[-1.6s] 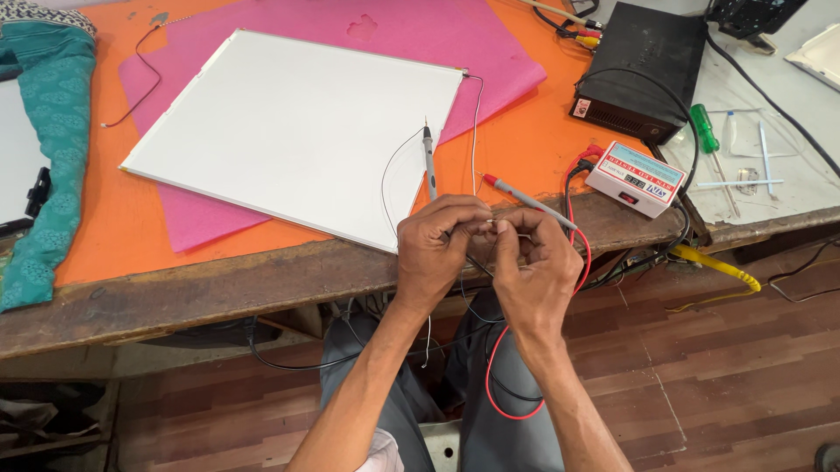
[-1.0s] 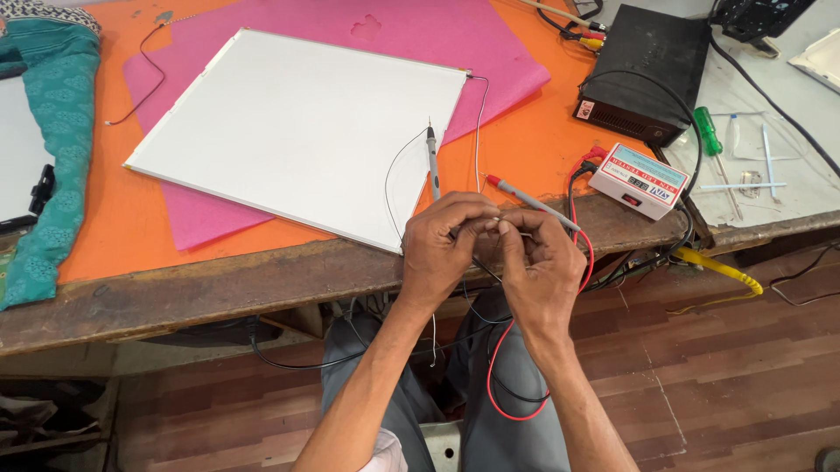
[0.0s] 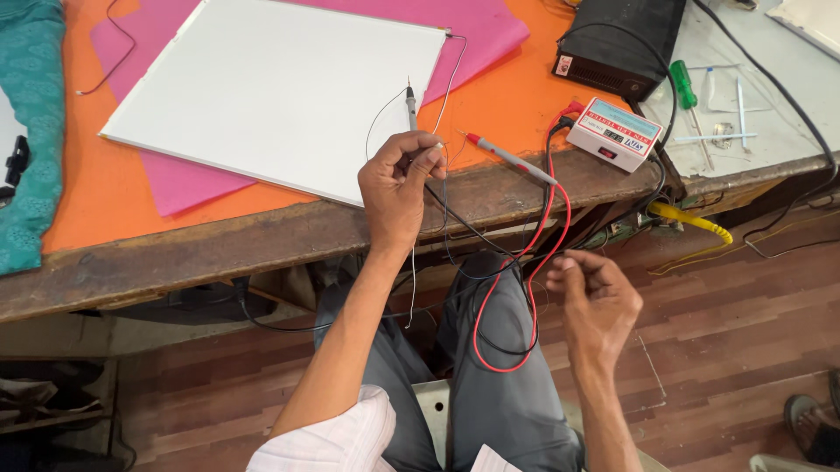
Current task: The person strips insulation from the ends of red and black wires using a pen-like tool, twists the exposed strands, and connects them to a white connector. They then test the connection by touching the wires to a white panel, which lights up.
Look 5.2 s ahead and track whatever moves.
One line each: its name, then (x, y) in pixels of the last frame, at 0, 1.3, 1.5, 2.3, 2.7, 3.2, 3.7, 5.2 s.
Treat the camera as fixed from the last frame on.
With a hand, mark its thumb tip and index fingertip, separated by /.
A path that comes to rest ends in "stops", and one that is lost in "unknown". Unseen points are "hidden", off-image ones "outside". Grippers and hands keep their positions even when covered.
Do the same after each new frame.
small white connector on thin panel lead: (438, 147) (450, 160) (458, 162) (464, 164) (467, 165) (461, 163) (455, 157) (458, 156)
thin blue jumper wire: (466, 275) (470, 267) (458, 267) (458, 272) (453, 270) (446, 266) (449, 262) (452, 267)
left hand: (437, 150)/(438, 142) (447, 159)/(448, 151) (453, 162)/(454, 153) (461, 166)/(462, 155) (462, 166)/(465, 157) (456, 166)/(463, 149) (456, 162)/(454, 146) (456, 171)/(462, 142)
right hand: (570, 258)/(566, 251) (524, 217)/(529, 216) (514, 212)/(521, 207) (517, 189)/(516, 177) (483, 181)/(487, 169) (475, 176)/(476, 169) (487, 164)/(487, 154) (483, 161)/(482, 156)

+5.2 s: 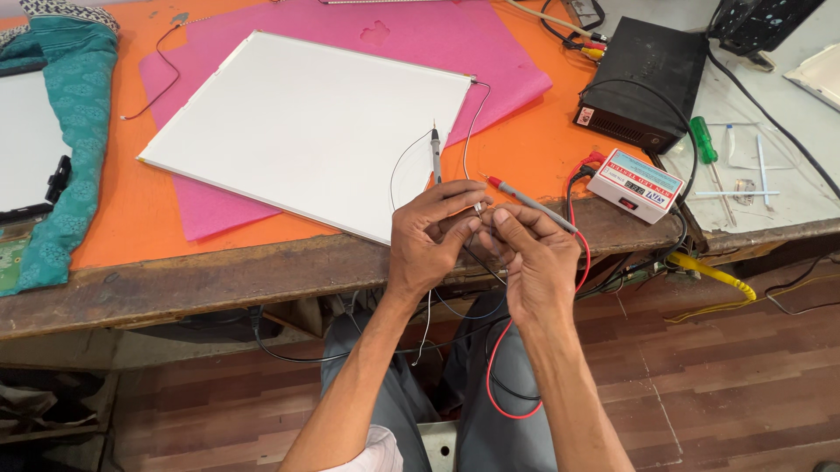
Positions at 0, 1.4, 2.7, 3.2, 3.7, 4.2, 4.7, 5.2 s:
small white connector on thin panel lead: (479, 207) (478, 208) (479, 209) (443, 227) (485, 208) stops
thin blue jumper wire: (469, 316) (460, 299) (466, 317) (453, 318) (479, 296) (473, 298) (473, 300) (472, 308)
left hand: (476, 221)/(483, 195) (474, 213)/(479, 196) (473, 208)/(477, 198) (443, 225)/(445, 213) (480, 211)/(485, 197) stops
right hand: (504, 214)/(502, 209) (492, 218)/(494, 213) (490, 227)/(496, 219) (534, 216)/(537, 208) (504, 215)/(507, 204) (496, 218)/(500, 209) stops

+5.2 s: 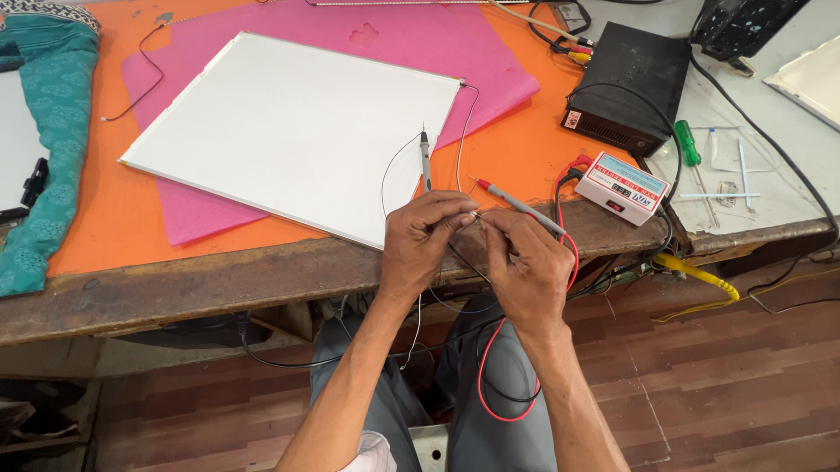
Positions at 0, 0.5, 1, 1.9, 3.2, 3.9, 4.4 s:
small white connector on thin panel lead: (474, 214) (476, 218) (479, 220) (484, 229) (486, 227) (494, 227) (494, 227)
left hand: (469, 217)/(475, 205) (471, 218)/(479, 208) (477, 221)/(483, 211) (478, 228)/(486, 222) (475, 225)/(491, 213) (327, 260)/(276, 219) (294, 381)/(232, 351)
right hand: (488, 224)/(488, 213) (495, 225)/(492, 217) (497, 223)/(499, 218) (502, 227)/(500, 227) (496, 241)/(502, 220) (549, 252)/(577, 221) (529, 317)/(555, 292)

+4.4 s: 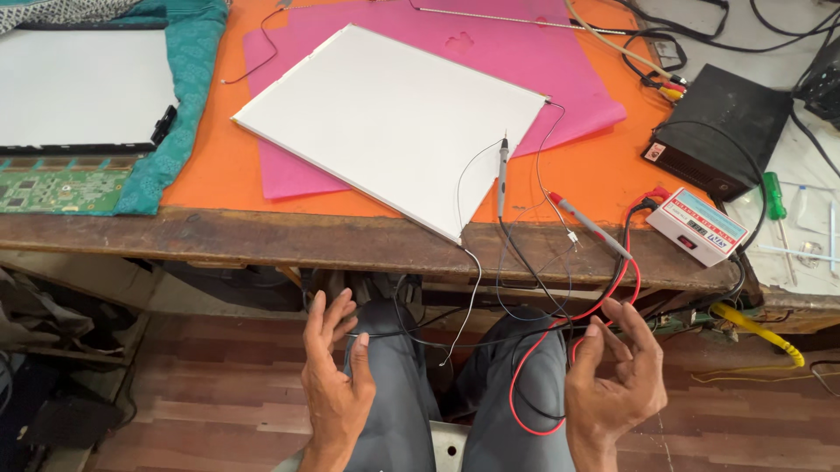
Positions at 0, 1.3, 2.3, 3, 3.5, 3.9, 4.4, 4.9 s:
white panel cable with connector: (474, 296) (474, 296) (442, 311) (429, 248) (421, 193) (442, 173) (458, 166) (460, 161)
grey test probe with black lead: (503, 177) (503, 177) (503, 177) (498, 170) (502, 163) (524, 181) (583, 208) (595, 214)
left hand: (363, 334)/(321, 292) (392, 388)/(394, 361) (426, 387)/(431, 382) (402, 313)/(399, 289) (393, 277)/(389, 267) (415, 256)/(410, 239) (428, 246)/(427, 228) (431, 249)/(435, 221)
right hand: (595, 326)/(628, 306) (460, 352)/(457, 349) (458, 366)/(465, 358) (499, 186)/(489, 185) (514, 193)/(492, 177) (535, 215)/(517, 198) (578, 220)/(578, 212) (593, 217)/(589, 213)

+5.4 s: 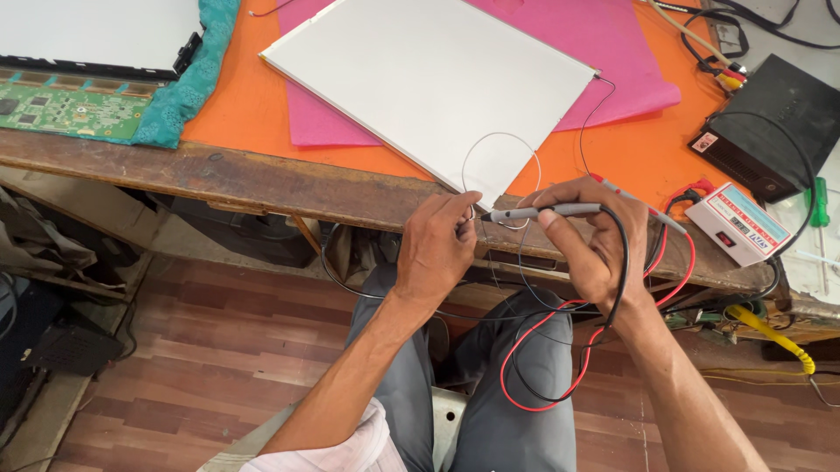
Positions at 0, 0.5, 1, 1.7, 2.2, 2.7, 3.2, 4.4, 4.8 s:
white panel cable with connector: (505, 134) (504, 135) (492, 143) (483, 157) (480, 222) (536, 157) (531, 156) stops
grey test probe with black lead: (546, 211) (535, 208) (511, 186) (501, 176) (492, 170) (474, 173) (470, 172) (478, 170) (479, 168)
red-tipped test probe with red lead: (639, 205) (639, 205) (639, 205) (639, 205) (639, 205) (624, 208) (666, 188) (533, 209) (528, 206)
left hand: (465, 226)/(475, 195) (467, 228)/(476, 196) (468, 221)/(481, 200) (484, 216)/(481, 195) (492, 201)/(481, 194) stops
right hand: (549, 218)/(543, 205) (538, 213)/(537, 202) (506, 193)/(512, 181) (496, 188)/(497, 173) (490, 184)/(498, 171) (636, 222)/(652, 195) (673, 217)/(656, 203) (538, 201)/(525, 204) (532, 195)/(521, 199)

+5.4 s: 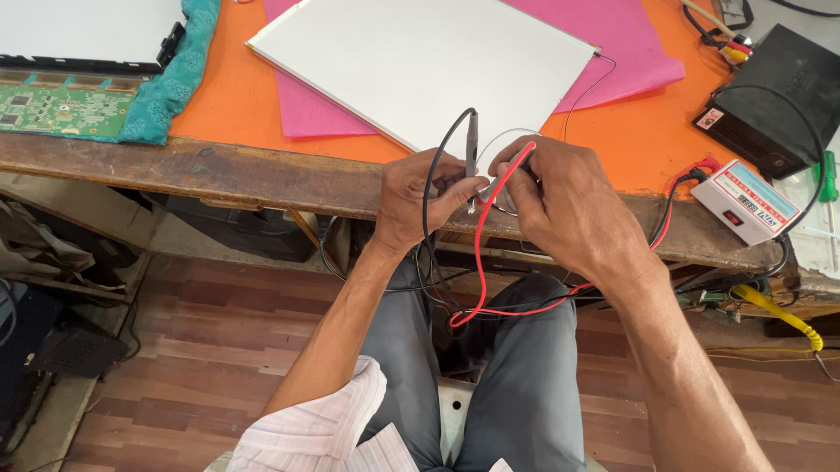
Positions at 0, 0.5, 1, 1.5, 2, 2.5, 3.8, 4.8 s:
white panel cable with connector: (517, 130) (509, 136) (508, 211) (507, 210) (523, 217) (518, 211) (516, 231) (509, 227)
grey test probe with black lead: (471, 151) (482, 154) (473, 152) (467, 147) (477, 146) (468, 140) (468, 169) (465, 169)
red-tipped test probe with red lead: (505, 173) (513, 158) (503, 158) (502, 148) (496, 161) (487, 165) (488, 192) (479, 192)
left hand: (484, 184)/(473, 171) (489, 192)/(473, 183) (485, 194)/(477, 184) (482, 191)/(476, 181) (487, 199)/(482, 185) (483, 198)/(479, 179) (284, 211)/(303, 170) (272, 232)/(312, 176)
right hand: (512, 169)/(505, 168) (518, 160)/(532, 165) (500, 157)/(511, 169) (490, 163)/(498, 140) (470, 151)/(476, 136) (484, 149)/(481, 134) (474, 166)/(474, 158) (468, 169)/(466, 162)

